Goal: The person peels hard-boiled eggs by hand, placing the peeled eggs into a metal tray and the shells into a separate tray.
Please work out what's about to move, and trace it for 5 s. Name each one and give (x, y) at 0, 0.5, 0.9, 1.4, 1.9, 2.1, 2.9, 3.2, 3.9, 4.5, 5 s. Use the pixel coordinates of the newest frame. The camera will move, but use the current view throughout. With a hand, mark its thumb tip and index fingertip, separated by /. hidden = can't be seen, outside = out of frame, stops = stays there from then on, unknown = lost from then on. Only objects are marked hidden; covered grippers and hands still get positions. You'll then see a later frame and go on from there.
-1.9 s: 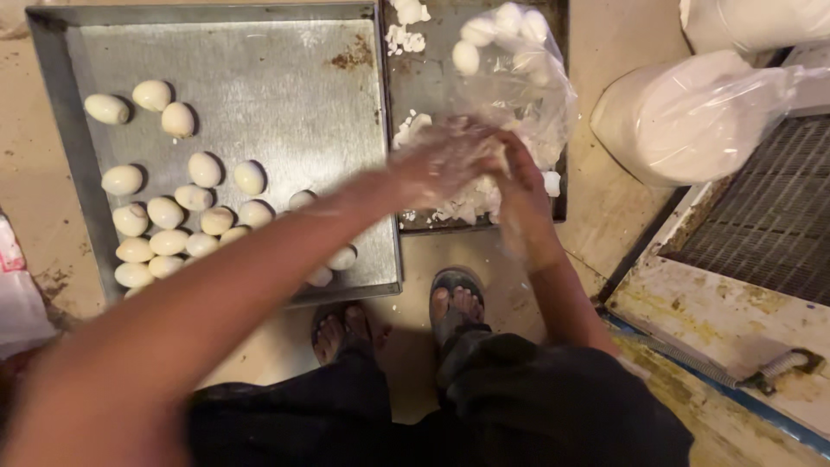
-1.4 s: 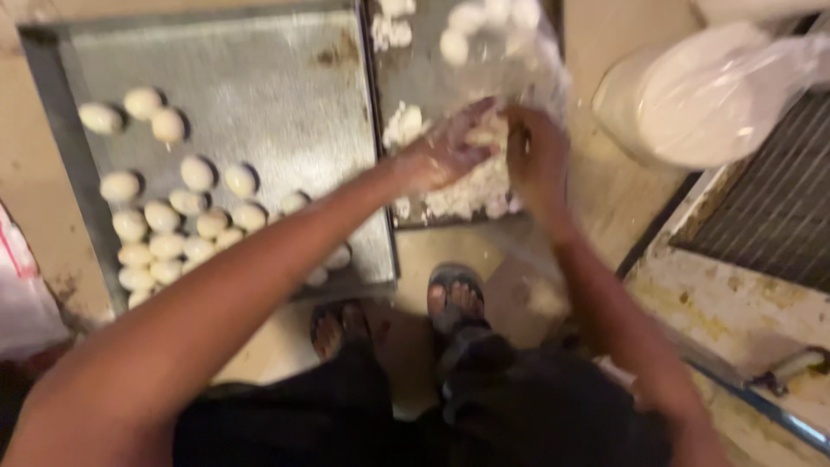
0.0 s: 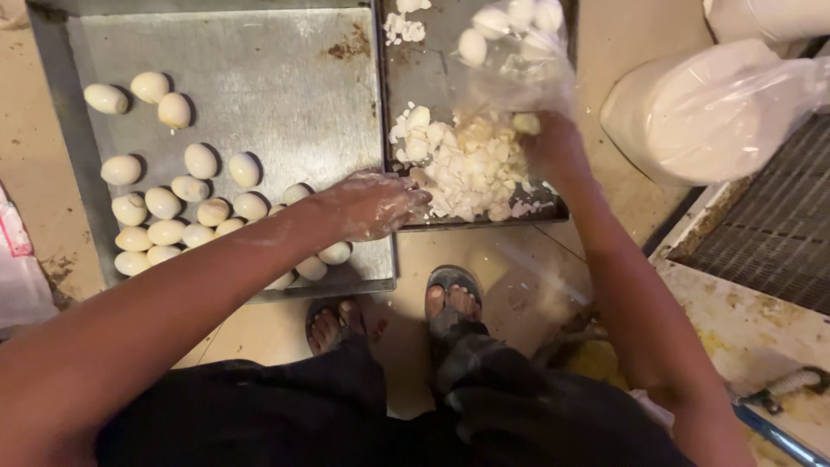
hard-boiled egg: (527, 125) (519, 132) (518, 135) (470, 133) (492, 139) (506, 159) (478, 155) (438, 148) (278, 87) (136, 33) (136, 33)
hard-boiled egg: (538, 45) (538, 45) (538, 45) (538, 45) (538, 45) (538, 45) hidden hidden hidden (529, 123) (403, 70)
clear plastic bag: (521, 71) (521, 71) (521, 71) (521, 71) (521, 71) (521, 71) (521, 71) (521, 71) (536, 61) (514, 65) (514, 65)
left hand: (416, 216)/(430, 198) (394, 223)/(419, 204) (427, 205)/(444, 166) (416, 208)/(426, 180) (427, 206)/(436, 176) (451, 199)/(458, 165) (498, 164)/(480, 138) (454, 151)/(453, 145) (251, 55)/(216, 24) (445, 187)/(461, 139) (349, 172)/(349, 140)
right hand: (523, 135)/(534, 104) (524, 139)/(515, 119) (524, 149)/(525, 129) (468, 144)/(469, 115) (483, 156)/(487, 128) (497, 169)/(502, 137) (487, 181)/(496, 147) (488, 167)/(495, 149) (523, 77)/(532, 45) (526, 143)/(532, 115) (406, 89)/(388, 52)

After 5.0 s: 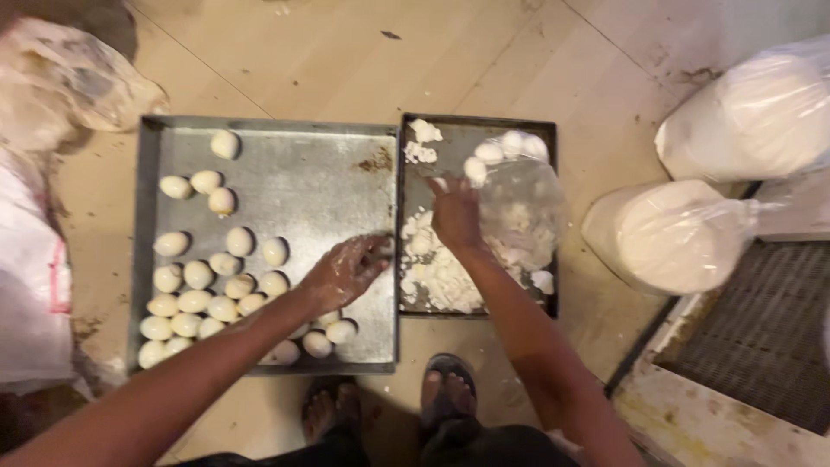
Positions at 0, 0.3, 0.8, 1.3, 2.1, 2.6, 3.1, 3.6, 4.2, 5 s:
hard-boiled egg: (440, 185) (440, 194) (445, 196) (445, 187) (475, 216) (493, 233) (497, 229) (481, 218) (499, 222) (482, 216)
left hand: (386, 263)/(388, 235) (401, 260)/(399, 236) (406, 259)/(408, 236) (415, 252)/(416, 227) (465, 232)/(463, 204) (485, 230)/(496, 214) (497, 238)/(495, 215) (467, 214)/(481, 198) (484, 231)/(498, 202) (465, 206)/(478, 191)
right hand: (439, 197)/(426, 169) (442, 206)/(429, 179) (444, 203)/(442, 182) (440, 200)/(442, 177) (466, 235)/(479, 204) (510, 237)/(506, 218) (513, 236)/(507, 214) (525, 238)/(529, 219) (513, 225)/(512, 208) (516, 242)/(523, 221)

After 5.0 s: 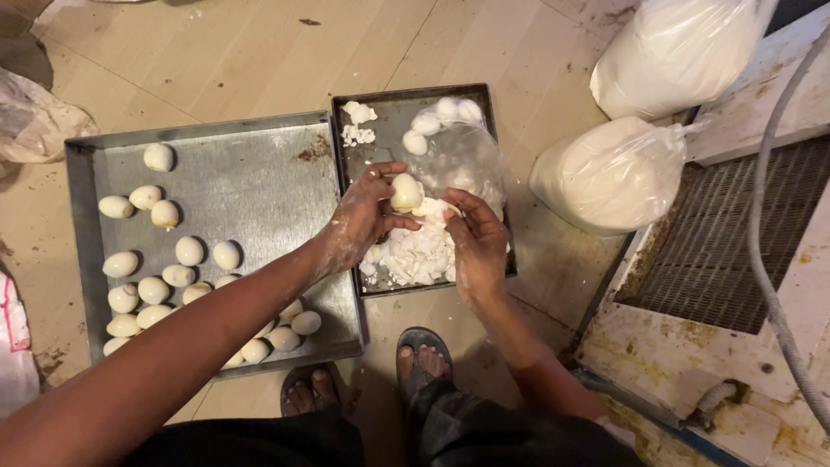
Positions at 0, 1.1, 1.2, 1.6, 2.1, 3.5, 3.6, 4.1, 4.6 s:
hard-boiled egg: (405, 192) (402, 205) (407, 208) (421, 207) (357, 190) (196, 210) stops
hard-boiled egg: (415, 143) (415, 143) (415, 143) (415, 143) (415, 143) (415, 143) (415, 143) (429, 139) (365, 137)
clear plastic bag: (463, 157) (463, 157) (463, 157) (463, 157) (463, 157) (483, 157) (486, 153) (474, 141) (454, 162)
left hand: (392, 186)/(405, 169) (398, 173)/(412, 190) (401, 177)/(420, 194) (421, 182)/(416, 199) (377, 196)/(373, 179) (296, 245)/(318, 220) (291, 250)/(311, 221) (300, 239)/(326, 214) (297, 255)/(333, 234)
right hand: (448, 214)/(452, 192) (412, 225)/(429, 205) (412, 223)/(427, 203) (435, 214)/(439, 201) (453, 225)/(452, 212) (458, 163)/(456, 162) (465, 141)/(463, 149) (451, 162)/(458, 149) (389, 151)/(387, 129)

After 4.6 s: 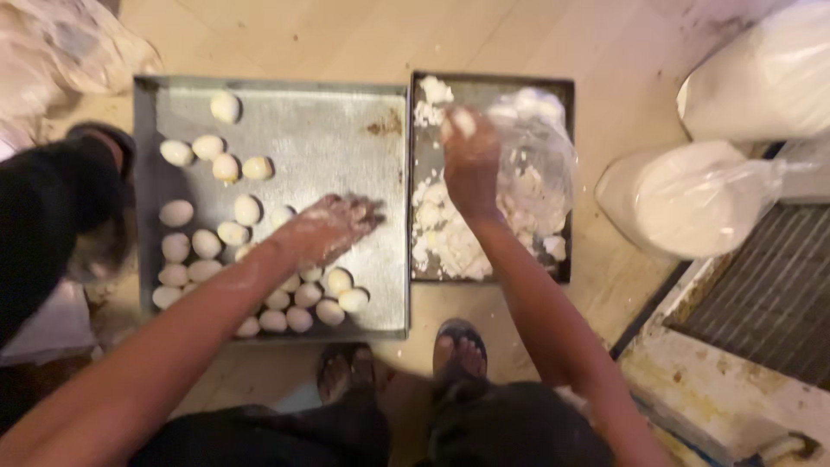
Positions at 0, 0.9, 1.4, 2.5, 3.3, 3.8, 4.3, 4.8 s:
hard-boiled egg: (463, 123) (433, 165) (460, 243) (501, 243) (479, 245) (492, 256) (483, 236) (478, 275)
left hand: (346, 233)/(382, 215) (341, 251)/(373, 237) (458, 201)/(454, 181) (475, 221)/(477, 188) (472, 205)/(464, 189) (459, 171)/(485, 201) (458, 167)/(475, 189) (474, 180)/(480, 202)
right hand: (449, 138)/(451, 114) (432, 177)/(437, 155) (454, 213)/(463, 173) (483, 220)/(490, 194) (507, 211)/(523, 180) (497, 207)/(497, 192) (483, 225)/(492, 194) (503, 200)/(502, 185)

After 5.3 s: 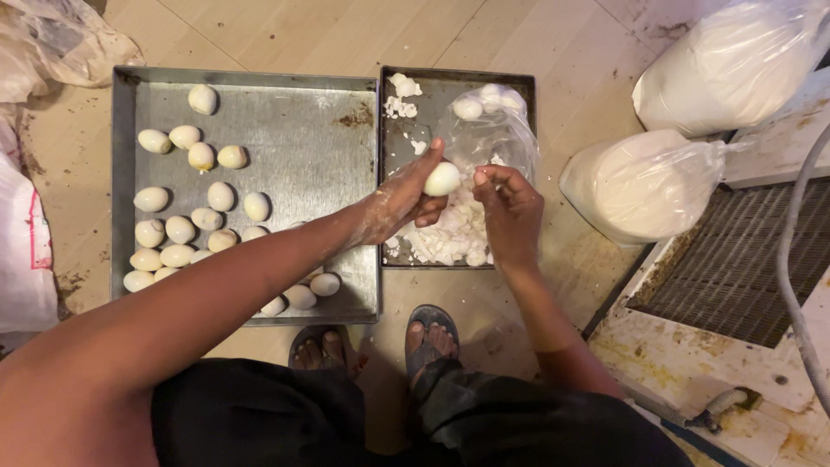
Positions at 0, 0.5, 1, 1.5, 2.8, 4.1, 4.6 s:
hard-boiled egg: (441, 179) (444, 176) (441, 154) (462, 154) (429, 198) (233, 208) (233, 208)
hard-boiled egg: (467, 108) (467, 108) (467, 108) (467, 108) (467, 108) (467, 108) (473, 125)
left hand: (436, 137)/(452, 186) (448, 142)/(455, 186) (431, 124)/(453, 140) (453, 132)/(467, 149) (418, 182)/(426, 161) (345, 216)/(379, 183) (362, 206)/(391, 176)
right hand: (475, 183)/(476, 173) (468, 182)/(466, 171) (478, 184)/(491, 154) (476, 173)/(479, 162) (425, 209)/(435, 181) (473, 139)/(472, 131) (472, 141)/(470, 132)

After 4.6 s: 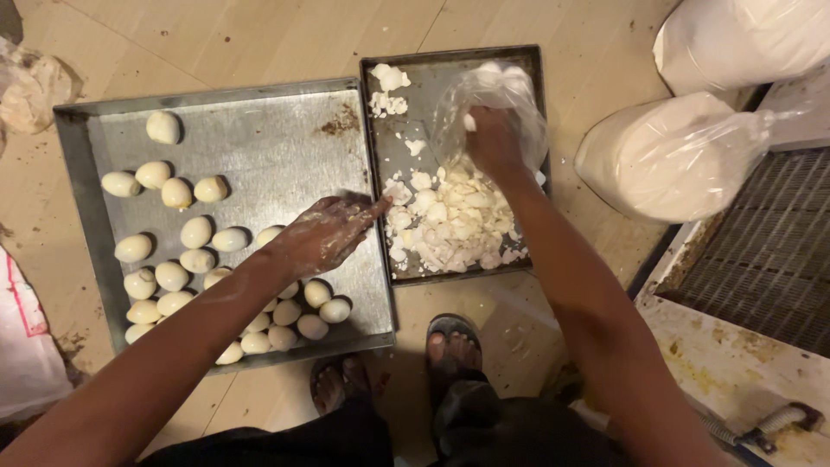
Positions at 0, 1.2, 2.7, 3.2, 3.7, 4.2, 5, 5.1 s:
hard-boiled egg: (472, 122) (417, 137) (458, 196) (461, 205) (470, 210) (463, 211) (452, 191) (460, 200)
left hand: (362, 233)/(388, 196) (379, 200)/(384, 160) (453, 207)/(455, 173) (445, 203)/(455, 168) (459, 210)/(466, 173) (442, 192)/(448, 172) (441, 177)/(449, 164) (451, 178)/(457, 169)
right hand: (472, 132)/(469, 122) (417, 149)/(410, 117) (473, 190)/(469, 172) (474, 190)/(470, 173) (481, 189)/(485, 169) (515, 189)/(528, 163) (465, 212)/(487, 170) (454, 211)/(465, 172)

